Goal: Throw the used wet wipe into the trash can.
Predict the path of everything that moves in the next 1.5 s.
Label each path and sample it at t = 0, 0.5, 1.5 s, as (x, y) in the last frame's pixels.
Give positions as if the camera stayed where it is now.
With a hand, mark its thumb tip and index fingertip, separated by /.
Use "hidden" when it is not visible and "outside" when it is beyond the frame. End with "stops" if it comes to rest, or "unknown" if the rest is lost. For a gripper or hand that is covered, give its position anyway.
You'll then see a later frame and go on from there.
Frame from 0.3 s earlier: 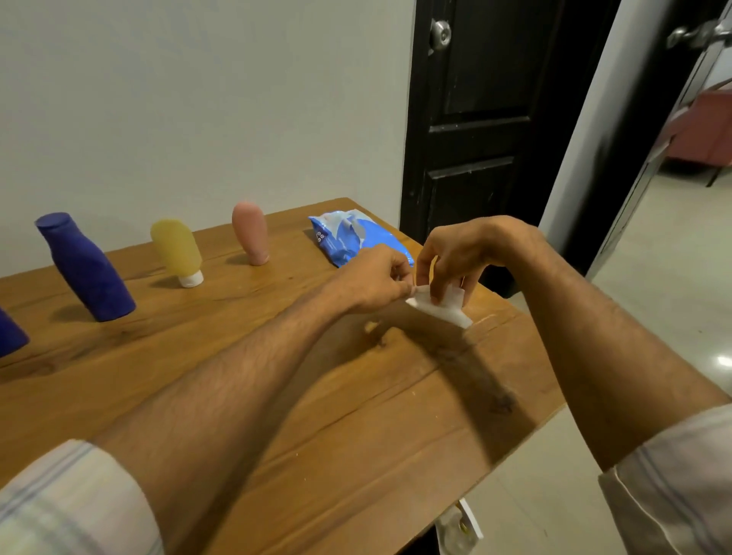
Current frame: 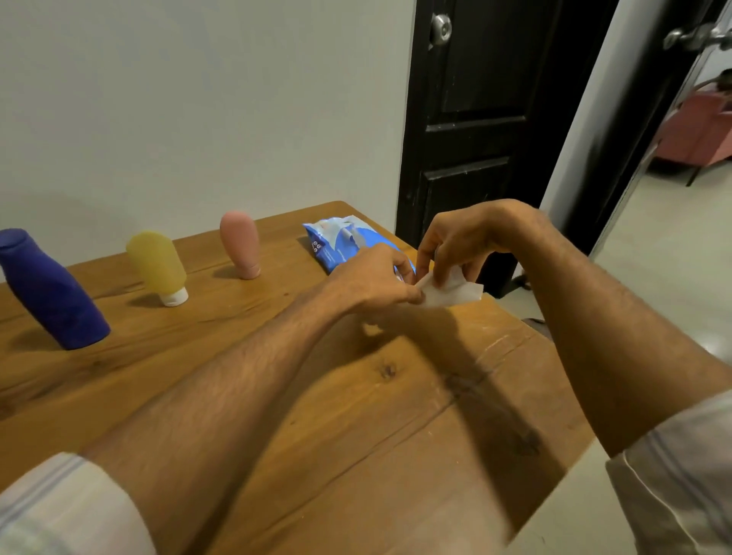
white wet wipe: (448, 292) (411, 239) (470, 199)
left hand: (421, 291)/(412, 288) (387, 238)/(385, 231) (459, 204)/(460, 192)
right hand: (435, 284)/(420, 281) (392, 242)/(386, 235) (466, 195)/(466, 190)

